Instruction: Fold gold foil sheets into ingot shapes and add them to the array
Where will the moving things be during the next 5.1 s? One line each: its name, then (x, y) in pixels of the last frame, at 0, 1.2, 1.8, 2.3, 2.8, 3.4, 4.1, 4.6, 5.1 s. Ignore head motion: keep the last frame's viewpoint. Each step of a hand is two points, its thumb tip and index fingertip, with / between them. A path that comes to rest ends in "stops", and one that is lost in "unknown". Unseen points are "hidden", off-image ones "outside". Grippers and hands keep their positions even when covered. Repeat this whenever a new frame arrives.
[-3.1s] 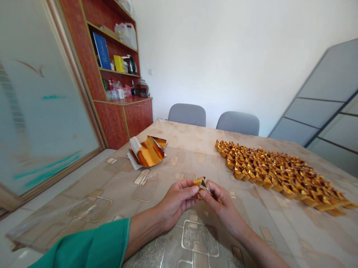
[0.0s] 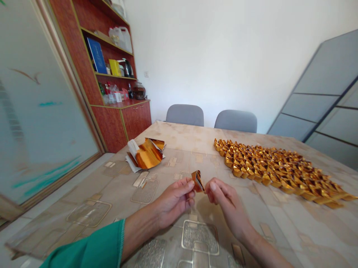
gold foil ingot: (198, 182) (201, 185) (199, 182) (200, 188) (204, 200) (209, 202) (203, 197) (202, 197) (199, 199)
left hand: (197, 185)/(196, 185) (199, 186)/(196, 187) (197, 182)/(193, 184) (199, 187)/(197, 190) (203, 198)/(205, 201) unknown
right hand: (206, 186)/(208, 200) (197, 193)/(197, 199) (201, 190)/(207, 201) (211, 182)/(204, 196) (207, 193)/(210, 204) (210, 193)/(209, 202) (208, 191)/(209, 200) (206, 191)/(210, 201) (205, 193)/(208, 201)

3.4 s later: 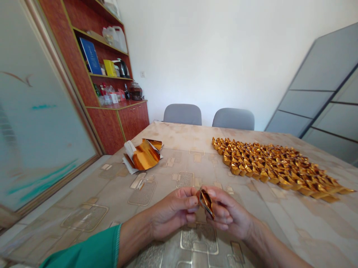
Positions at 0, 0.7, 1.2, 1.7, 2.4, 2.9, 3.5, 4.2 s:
gold foil ingot: (206, 202) (201, 196) (199, 197) (197, 199) stops

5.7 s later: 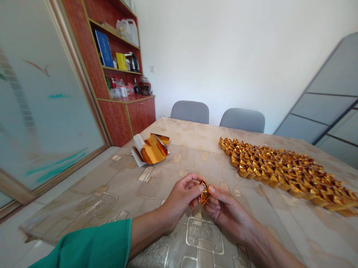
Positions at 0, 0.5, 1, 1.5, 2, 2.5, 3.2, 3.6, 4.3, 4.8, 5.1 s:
gold foil ingot: (204, 193) (204, 192) (204, 194) (201, 193) (206, 186) (211, 182) (213, 187) (208, 198) (206, 199) (203, 197) (203, 195)
left hand: (206, 186)/(205, 185) (205, 183)/(203, 184) (202, 188)/(200, 182) (204, 187)/(198, 184) (200, 183)/(203, 176) (208, 201)/(208, 178) (205, 193)/(205, 176) (204, 189)/(207, 181) (203, 191)/(204, 181) (208, 192)/(204, 186) (208, 188)/(205, 187)
right hand: (211, 190)/(212, 196) (212, 189)/(213, 195) (210, 191)/(213, 198) (208, 190)/(212, 199) (213, 185)/(208, 188) (218, 183)/(217, 189) (210, 196)/(205, 188) (215, 193)/(207, 193) (213, 193)/(212, 200) (210, 193)/(210, 200) (210, 192)/(211, 201)

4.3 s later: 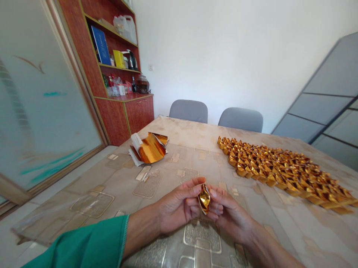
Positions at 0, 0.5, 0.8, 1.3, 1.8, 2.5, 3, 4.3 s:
gold foil ingot: (204, 199) (201, 196) (201, 195) (200, 195) (200, 194) (203, 185) (207, 186) (211, 180)
left hand: (201, 190)/(202, 181) (206, 191)/(202, 186) (205, 187)/(203, 186) (205, 186)/(206, 185) (205, 191)/(203, 186) (200, 183)/(196, 177) (205, 188)/(197, 181) (194, 175)/(194, 172)
right hand: (211, 192)/(210, 199) (208, 192)/(208, 199) (208, 191)/(209, 200) (208, 190)/(210, 200) (206, 190)/(205, 195) (209, 195)/(203, 179) (204, 192)/(199, 180) (216, 184)/(214, 182)

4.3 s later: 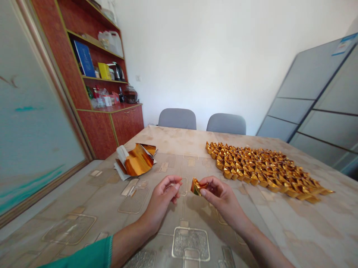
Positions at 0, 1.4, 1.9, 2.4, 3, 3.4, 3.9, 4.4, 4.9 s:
gold foil ingot: (196, 187) (330, 199) hidden hidden hidden hidden hidden hidden hidden
gold foil sheet with white back: (138, 162) (138, 162) (138, 162) (141, 159) (144, 157) (181, 184) (190, 183) (196, 221) (196, 208)
left hand: (180, 183)/(181, 180) (180, 185)/(179, 183) (137, 157)/(141, 156) unknown
right hand: (201, 190)/(200, 188) (325, 199)/(331, 201) unknown

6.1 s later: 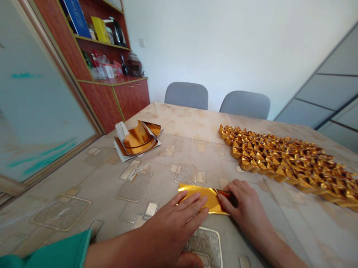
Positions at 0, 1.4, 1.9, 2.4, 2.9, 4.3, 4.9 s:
gold foil sheet with white back: (205, 199) (205, 202) (204, 200) (208, 202) (207, 197) (215, 197) (213, 197)
left hand: outside/(213, 214) (168, 242)/(187, 212) (187, 221)/(193, 213) (189, 208)/(183, 211) (185, 210)/(186, 209) (189, 201)/(190, 204) (188, 196)/(189, 194)
right hand: (220, 194)/(224, 201) (233, 236)/(221, 219) (198, 225)/(196, 221) (238, 226)/(236, 237) (200, 209)/(197, 215) (198, 209)/(198, 214) (204, 202)/(202, 207)

